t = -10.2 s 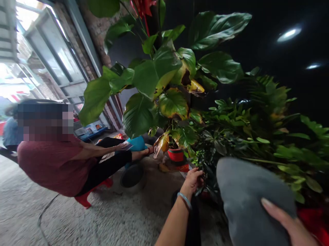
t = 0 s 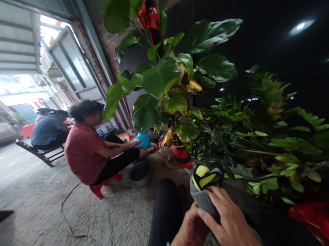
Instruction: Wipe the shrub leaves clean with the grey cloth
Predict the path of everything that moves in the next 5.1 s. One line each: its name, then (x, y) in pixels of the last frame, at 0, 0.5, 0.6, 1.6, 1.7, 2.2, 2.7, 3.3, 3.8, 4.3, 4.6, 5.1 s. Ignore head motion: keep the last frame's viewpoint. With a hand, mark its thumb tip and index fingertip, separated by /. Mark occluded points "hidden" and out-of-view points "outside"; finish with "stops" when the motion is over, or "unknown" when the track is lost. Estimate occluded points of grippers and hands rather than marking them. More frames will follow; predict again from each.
grey cloth with yellow underside: (206, 191) (206, 195) (207, 198) (209, 188) (201, 172) (201, 167) (203, 172) (207, 158) (206, 154) (208, 155) (205, 177) (200, 182)
dark green leafy shrub sprig: hidden hidden hidden (227, 171) (224, 168) (224, 166) (225, 168) (224, 164) (224, 163) (224, 165) (226, 172) (225, 170)
left hand: (205, 209)/(211, 202) (209, 214)/(205, 194) (208, 214)/(205, 188) (208, 189)/(207, 167) (202, 172)/(201, 153) (203, 165)/(202, 151) (207, 171)/(207, 154) (209, 158)/(209, 142) (209, 154)/(207, 139) (210, 156)/(208, 140) (208, 177)/(208, 159) (205, 178)/(201, 161)

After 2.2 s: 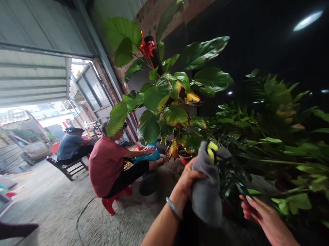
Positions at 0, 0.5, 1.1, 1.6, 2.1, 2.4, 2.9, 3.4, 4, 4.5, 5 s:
grey cloth with yellow underside: (208, 180) (210, 186) (212, 170) (212, 165) (214, 167) (214, 192) (210, 197) (213, 200) (212, 182) (211, 197) (214, 207)
dark green leafy shrub sprig: (234, 179) (236, 181) (235, 176) (235, 175) (236, 178) (239, 185) (237, 184) (239, 187) (238, 181) (239, 189) (240, 186)
left hand: (208, 178)/(207, 162) (212, 185)/(213, 165) (214, 170)/(213, 153) (214, 166)/(212, 149) (215, 168)/(213, 150) (216, 191)/(216, 170) (214, 193)/(210, 173) (218, 201)/(215, 178) (216, 185)/(212, 163) (212, 197)/(214, 177) (217, 202)/(219, 183)
right hand: (245, 196)/(241, 197) (246, 198)/(246, 199) (244, 197)/(242, 198) (245, 196)/(238, 197) (245, 199)/(241, 206) (247, 200)/(242, 205) (247, 200)/(244, 205) (250, 200)/(248, 203) (252, 200)/(247, 202) (251, 199)/(246, 202) (251, 201)/(249, 205)

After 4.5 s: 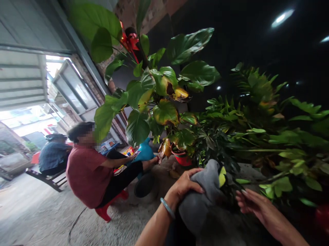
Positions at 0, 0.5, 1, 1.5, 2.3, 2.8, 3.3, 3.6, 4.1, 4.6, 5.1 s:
grey cloth with yellow underside: (203, 193) (207, 202) (204, 189) (212, 206) (235, 226) (219, 205) (207, 190) (207, 177) (207, 183) (210, 166) (220, 169)
dark green leafy shrub sprig: (229, 181) (230, 178) (230, 178) (234, 182) hidden hidden (230, 178) (229, 173) (228, 174) (228, 177) (231, 183)
left hand: (204, 193)/(206, 172) (209, 197)/(210, 177) (206, 185)/(205, 168) (214, 208)/(212, 185) outside/(229, 210) unknown
right hand: (240, 189)/(236, 192) (240, 192)/(239, 195) (239, 193)/(237, 196) (242, 195)/(244, 196) unknown

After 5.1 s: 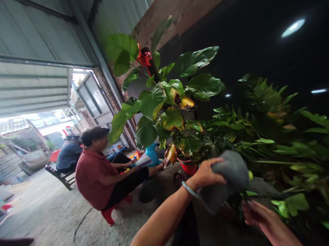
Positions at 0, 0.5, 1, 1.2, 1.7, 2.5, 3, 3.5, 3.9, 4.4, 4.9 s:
grey cloth with yellow underside: (226, 178) (219, 183) (213, 184) (203, 184) (206, 178) (215, 197) (216, 204) (217, 186) (218, 171) (218, 173) (215, 185)
dark green leafy shrub sprig: (239, 194) (237, 193) (235, 188) (234, 190) (233, 189) (238, 194) (241, 195) (240, 192) (239, 186) (239, 186) (237, 189)
left hand: (226, 182)/(224, 160) (222, 188)/(220, 165) (212, 186)/(211, 168) (205, 188)/(205, 168) (209, 183)/(207, 163) (217, 196)/(213, 177) (220, 207)/(215, 185) unknown
right hand: (246, 201)/(243, 204) (244, 202)/(243, 204) (243, 205)/(244, 205) (250, 206)/(250, 208) stops

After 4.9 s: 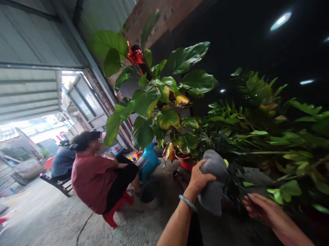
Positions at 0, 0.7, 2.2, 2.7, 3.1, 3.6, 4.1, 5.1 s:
grey cloth with yellow underside: (213, 180) (222, 199) (222, 205) (219, 199) (235, 176) (221, 166) (215, 171) (203, 172)
dark green leafy shrub sprig: (234, 182) (242, 186) (239, 188) (239, 189) (237, 194) (236, 185) (234, 185) (229, 182)
left hand: (216, 182)/(209, 162) (222, 205)/(218, 177) (225, 210)/(219, 183) (222, 197)/(216, 174) (238, 180)/(233, 160) (224, 171)/(218, 150) (215, 173)/(209, 155) (204, 174)/(198, 156)
right hand: (246, 196)/(246, 197) (246, 196)/(247, 199) (242, 198)/(245, 203) (241, 199)/(244, 205) (239, 198)/(240, 201) (243, 195)/(242, 200) (244, 196)/(245, 199) (245, 199)/(245, 199)

